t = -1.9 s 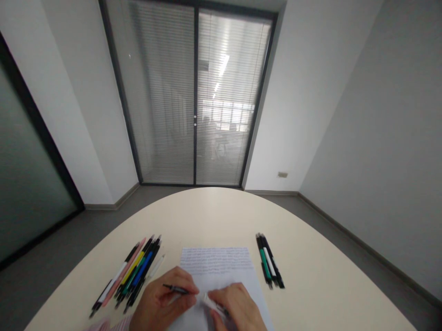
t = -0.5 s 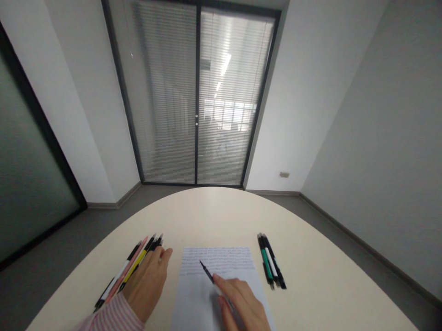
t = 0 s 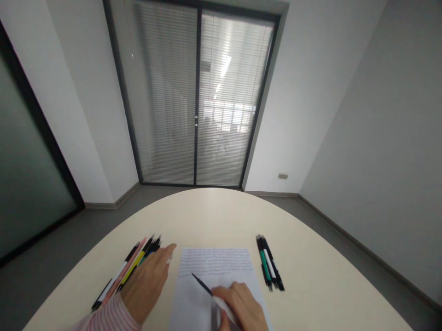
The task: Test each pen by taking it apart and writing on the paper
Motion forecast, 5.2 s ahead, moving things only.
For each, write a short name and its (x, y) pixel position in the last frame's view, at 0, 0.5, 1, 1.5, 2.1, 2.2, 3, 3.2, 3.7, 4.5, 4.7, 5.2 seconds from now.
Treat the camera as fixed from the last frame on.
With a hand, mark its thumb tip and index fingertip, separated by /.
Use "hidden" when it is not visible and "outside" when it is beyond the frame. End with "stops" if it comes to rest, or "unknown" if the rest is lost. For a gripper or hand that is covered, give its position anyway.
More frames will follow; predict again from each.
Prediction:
white pen barrel: (224, 308) (227, 311) (227, 311) (227, 313) (225, 311) (223, 309) (227, 305) (228, 307) (224, 303) (222, 306) (223, 300) (220, 296)
white pen grip section: (175, 266) (183, 266) (184, 267) (188, 273) (194, 284) (192, 282) (192, 281) (194, 285) (192, 282) (195, 287) stops
dark gel ink refill: (203, 285) (205, 289) (205, 288) (206, 291) (207, 296) (205, 293) (208, 292) (209, 295) (206, 291) (207, 296) hidden hidden
left hand: (169, 263)/(179, 250) (176, 254)/(175, 248) (175, 255)/(174, 251) (183, 261)/(178, 258) (190, 278)/(184, 275) (189, 275)/(182, 273) (187, 275)/(178, 272) (189, 282)/(180, 279) (189, 278)/(179, 274) (190, 285)/(183, 280) (193, 290)/(185, 280) (197, 290)/(186, 286)
right hand: (225, 305)/(214, 295) (225, 306)/(215, 301) (226, 307)/(216, 300) (226, 308)/(215, 300) (225, 310)/(219, 296) (224, 309)/(217, 304) (222, 301)/(213, 294) (221, 304)/(213, 296) (220, 302)/(211, 291) (217, 307)/(216, 301) (220, 305)/(218, 297) (221, 296)/(215, 302)

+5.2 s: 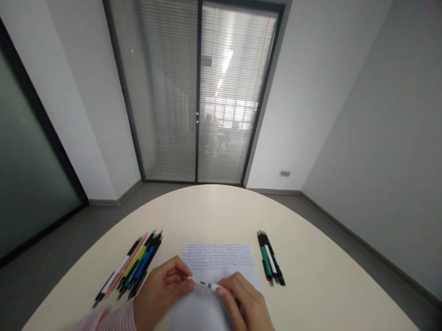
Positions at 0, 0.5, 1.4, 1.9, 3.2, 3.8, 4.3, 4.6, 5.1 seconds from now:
white pen barrel: (221, 290) (224, 288) (221, 286) (226, 286) (235, 281) (261, 255) (263, 253) (244, 254) (260, 265)
white pen grip section: (198, 282) (197, 281) (197, 279) (196, 276) (214, 290) (250, 280) (250, 277) (230, 264) (242, 259)
left hand: (198, 284)/(187, 280) (196, 284)/(187, 279) (195, 279)/(186, 276) (195, 278)/(186, 275) (197, 299)/(191, 307) (194, 319)/(200, 322) (196, 318)/(199, 323) (196, 318)/(199, 323) (192, 319)/(198, 322)
right hand: (222, 290)/(217, 295) (220, 290)/(222, 281) (222, 283)/(220, 291) (217, 289)/(223, 287) (232, 276)/(227, 282) (272, 229)/(272, 255) (274, 223)/(269, 252) (253, 228)/(234, 231) (231, 253)/(235, 257)

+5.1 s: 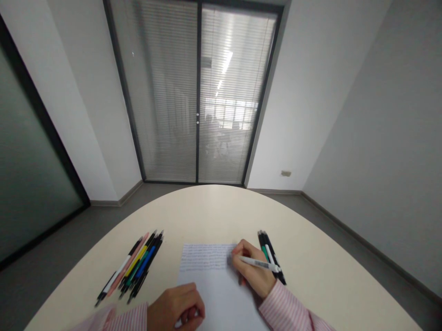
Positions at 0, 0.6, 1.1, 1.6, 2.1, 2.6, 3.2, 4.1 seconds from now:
white pen barrel: (261, 265) (254, 256) (254, 255) (253, 254) (269, 252) (253, 248) (256, 249) (280, 260)
white pen grip section: (242, 258) (241, 261) (242, 253) (244, 246) (245, 237) (238, 270) (251, 276) (271, 244)
right hand: (232, 253)/(236, 257) (231, 255)/(240, 266) (233, 255)/(241, 265) (233, 256)/(242, 265) (257, 234)/(247, 235) (273, 229)/(247, 236) (264, 225)/(254, 240) (281, 260)/(281, 261)

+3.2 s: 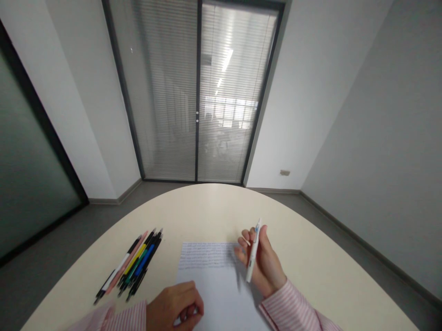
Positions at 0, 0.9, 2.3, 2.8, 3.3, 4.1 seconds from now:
white pen barrel: (255, 247) (278, 258) stops
white pen grip section: (249, 274) (270, 242) (268, 239) stops
black pen with silver clip: (141, 275) (141, 275) hidden hidden (197, 276) (215, 283)
left hand: (194, 316)/(200, 321) (195, 316)/(199, 321) (181, 272)/(186, 276) (158, 251)/(166, 242) (190, 267)/(183, 269) (196, 290)/(196, 282)
right hand: (263, 224)/(253, 239) (279, 258)/(279, 259) unknown

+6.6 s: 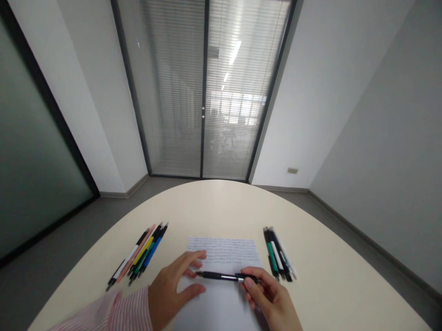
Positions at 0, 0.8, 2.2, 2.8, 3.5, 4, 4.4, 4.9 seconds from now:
black pen with silver clip: (227, 277) (228, 274) (232, 273) (245, 302) (253, 302) (265, 300) (273, 289) (270, 289)
thin ballpoint ink refill: hidden hidden hidden hidden (211, 293) (218, 296) (230, 278) (227, 279)
left hand: (199, 277)/(204, 262) (195, 270)/(199, 266) (195, 272)/(201, 258) (201, 299)/(210, 309) (201, 288)/(205, 294) (201, 292)/(204, 299) (200, 276)/(198, 286) (202, 279)/(197, 289)
right hand: (245, 277)/(241, 274) (246, 276)/(242, 272) (249, 274)/(245, 271) (241, 303)/(227, 293) (245, 302)/(234, 293) (256, 298)/(245, 298) (261, 281)/(254, 278) (257, 283)/(250, 280)

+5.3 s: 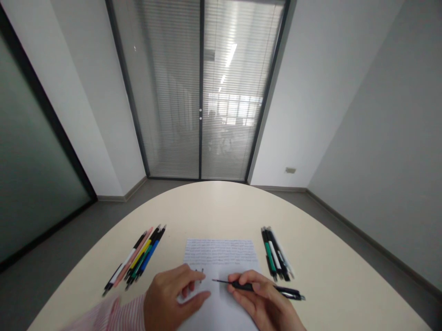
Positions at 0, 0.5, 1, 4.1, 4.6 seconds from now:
black pen with silver clip: (267, 290) (271, 283) (266, 280) (234, 285) hidden
thin ballpoint ink refill: (222, 281) (206, 257) (211, 273) (213, 283) (213, 283)
left hand: (209, 290)/(203, 284) (183, 263)/(184, 263) (213, 313)/(219, 312) unknown
right hand: (253, 285)/(244, 284) (260, 278)/(253, 270) (257, 273)/(253, 268) (230, 298)/(228, 294) unknown

